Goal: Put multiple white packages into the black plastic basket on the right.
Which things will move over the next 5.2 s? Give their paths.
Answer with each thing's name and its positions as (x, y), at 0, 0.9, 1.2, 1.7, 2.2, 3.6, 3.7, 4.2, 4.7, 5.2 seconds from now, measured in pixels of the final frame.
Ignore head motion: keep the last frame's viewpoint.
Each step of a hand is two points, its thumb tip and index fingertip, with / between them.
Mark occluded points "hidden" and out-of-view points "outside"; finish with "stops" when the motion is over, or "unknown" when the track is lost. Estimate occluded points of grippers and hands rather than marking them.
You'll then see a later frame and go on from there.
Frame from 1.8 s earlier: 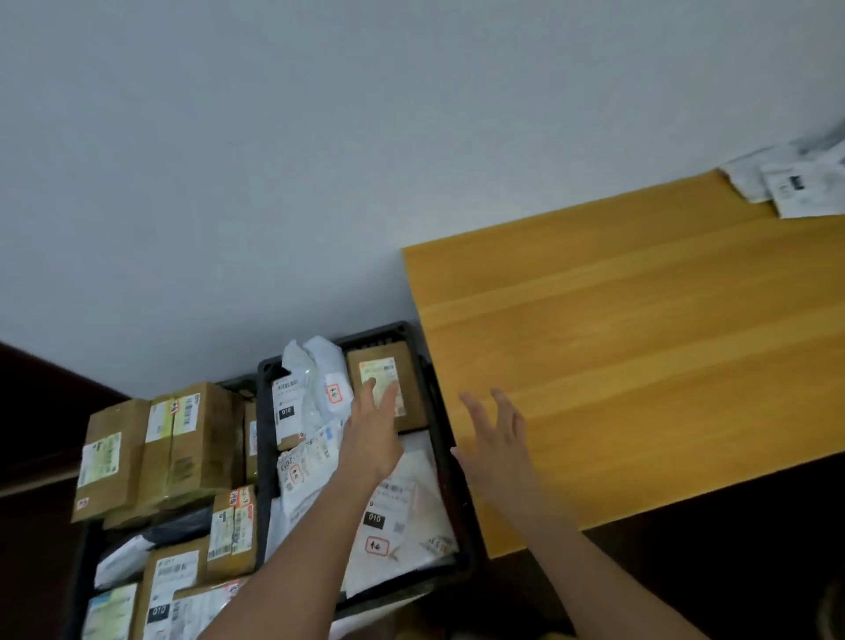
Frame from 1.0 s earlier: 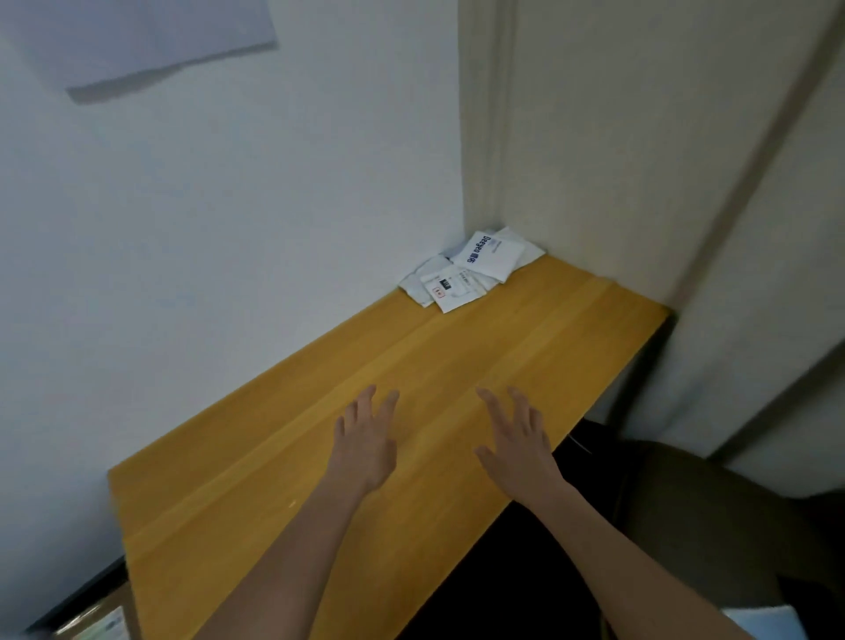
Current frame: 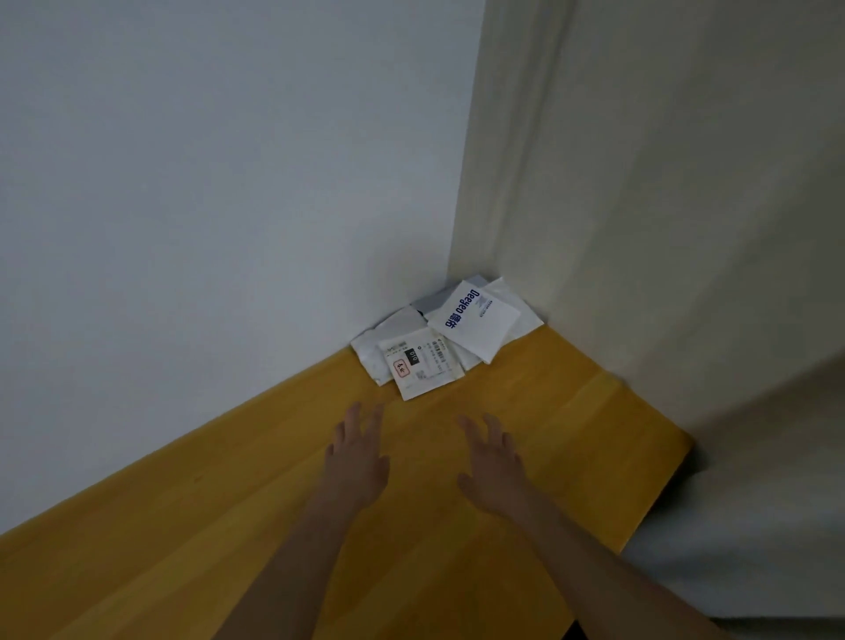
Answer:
small white mailer with 010 shipping label: (421, 363) (421, 361) (426, 386) (430, 417) (405, 381) outside outside outside outside outside
left hand: (386, 451)/(379, 396) (419, 405)/(411, 370) (440, 411)/(427, 407) (424, 432)/(404, 420) (401, 411)/(404, 406) outside outside unknown
right hand: (458, 472)/(460, 412) (492, 424)/(481, 383) (489, 410)/(481, 377) (468, 425)/(459, 408) (456, 389)/(444, 380) outside outside outside outside outside

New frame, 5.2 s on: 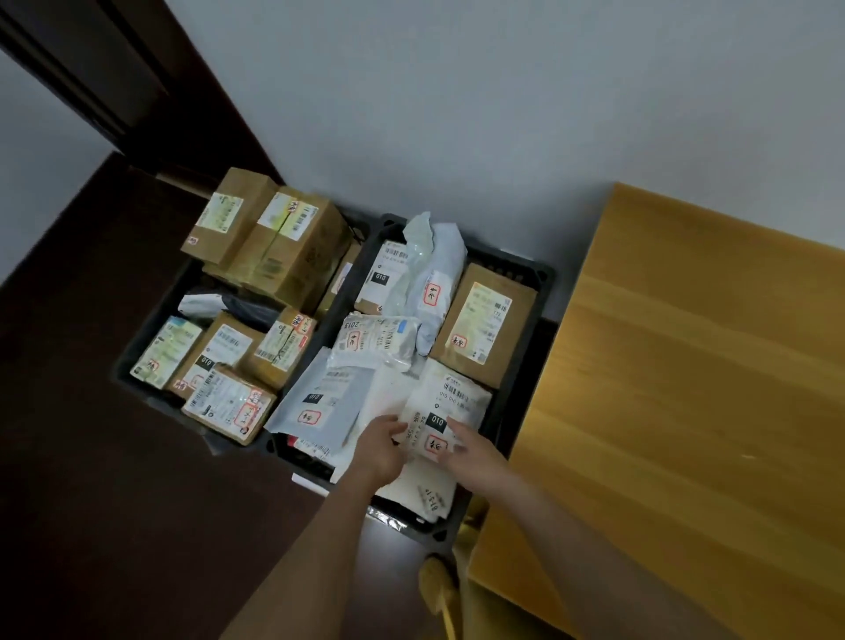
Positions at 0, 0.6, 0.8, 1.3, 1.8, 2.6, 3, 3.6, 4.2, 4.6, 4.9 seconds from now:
left hand: (395, 451)/(400, 425) (383, 436)/(401, 406) (385, 421)/(398, 385) (687, 485)/(713, 395) outside outside outside outside outside outside outside
right hand: (437, 447)/(447, 413) (427, 449)/(440, 411) (432, 442)/(460, 397) (716, 574)/(808, 513) outside outside outside outside outside outside outside

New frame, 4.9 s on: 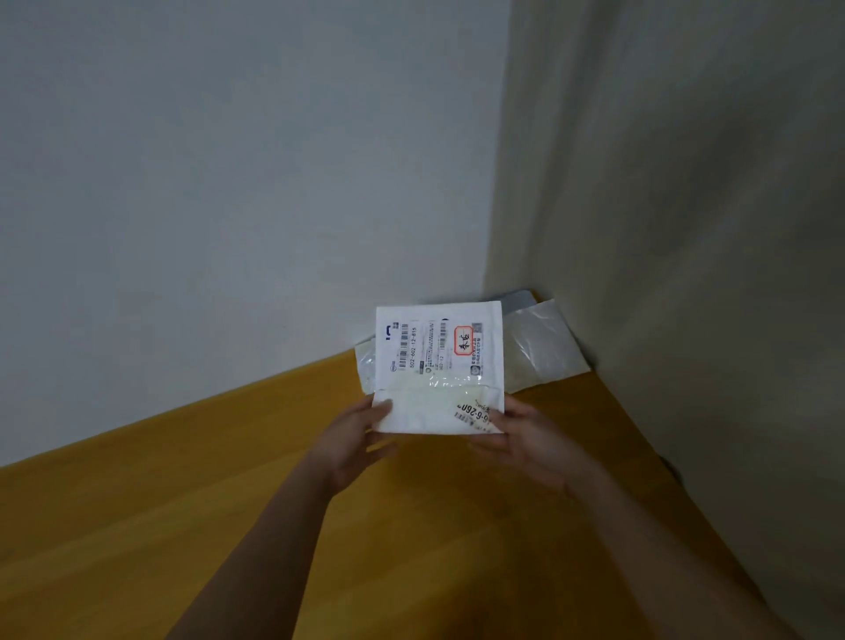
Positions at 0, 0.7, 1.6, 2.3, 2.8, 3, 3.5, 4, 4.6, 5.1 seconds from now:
white Deeyeo mailer with blue logo: (440, 368) (406, 392) (283, 441) (3, 615) outside outside outside outside outside outside
left hand: (392, 407)/(398, 396) (337, 382)/(339, 367) (254, 496)/(252, 491) outside outside outside outside outside outside outside
right hand: (485, 416)/(469, 400) (471, 384)/(464, 358) (358, 444)/(355, 427) (157, 574)/(151, 557) outside outside outside outside outside outside

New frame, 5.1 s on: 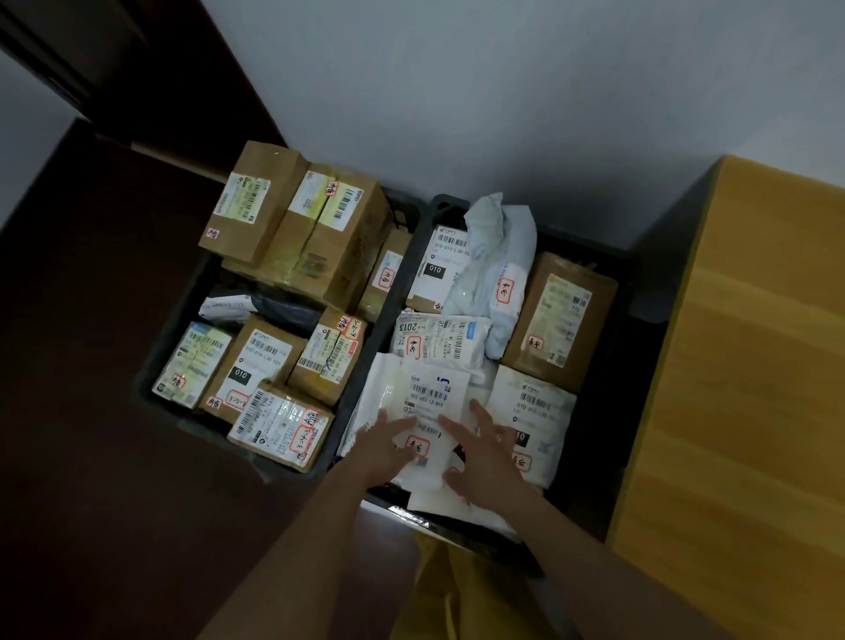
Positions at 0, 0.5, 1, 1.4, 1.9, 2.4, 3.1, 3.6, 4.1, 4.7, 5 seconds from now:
left hand: (414, 447)/(414, 414) (409, 429)/(409, 390) (534, 489)/(548, 405) outside outside outside outside outside outside outside outside
right hand: (446, 467)/(440, 412) (458, 483)/(460, 408) (623, 577)/(705, 497) outside unknown

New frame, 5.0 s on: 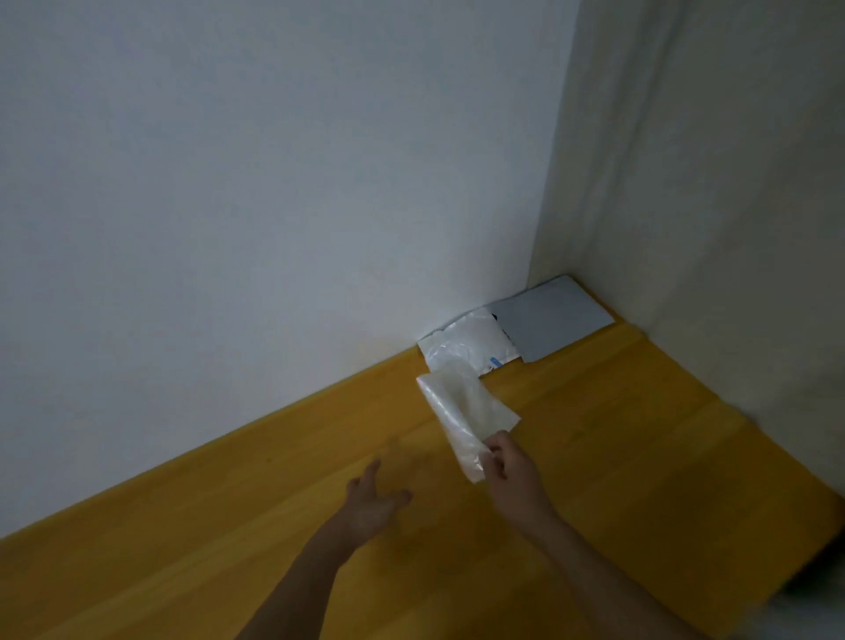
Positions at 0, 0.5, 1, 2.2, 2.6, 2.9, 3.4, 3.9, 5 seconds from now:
long white padded mailer: (465, 414) (462, 370) (440, 388) (375, 464) (266, 568) outside outside outside outside
left hand: (413, 487)/(379, 455) (377, 422)/(348, 420) (341, 417)/(349, 379) (330, 554)/(333, 546) outside outside unknown
right hand: (482, 452)/(479, 456) (546, 385)/(533, 375) (555, 409)/(562, 370) (414, 464)/(404, 450) (299, 554)/(280, 544) outside outside outside outside

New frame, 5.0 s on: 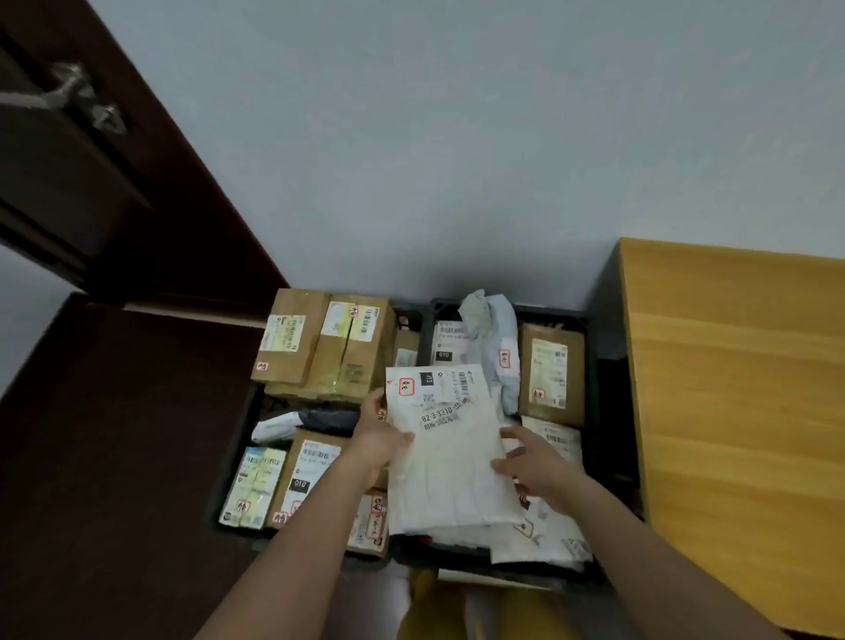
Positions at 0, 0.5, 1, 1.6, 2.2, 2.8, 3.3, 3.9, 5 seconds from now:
long white padded mailer: (448, 447) (536, 499) (529, 497) (529, 492) (529, 492) hidden hidden hidden hidden
left hand: (412, 439)/(390, 395) (519, 486)/(519, 447) (523, 496)/(531, 447) (540, 493)/(547, 431) (718, 518)/(732, 434) outside outside outside outside
right hand: (492, 466)/(494, 440) (578, 516)/(587, 492) (543, 521)/(560, 463) (563, 521)/(586, 458) (772, 564)/outside outside outside outside outside

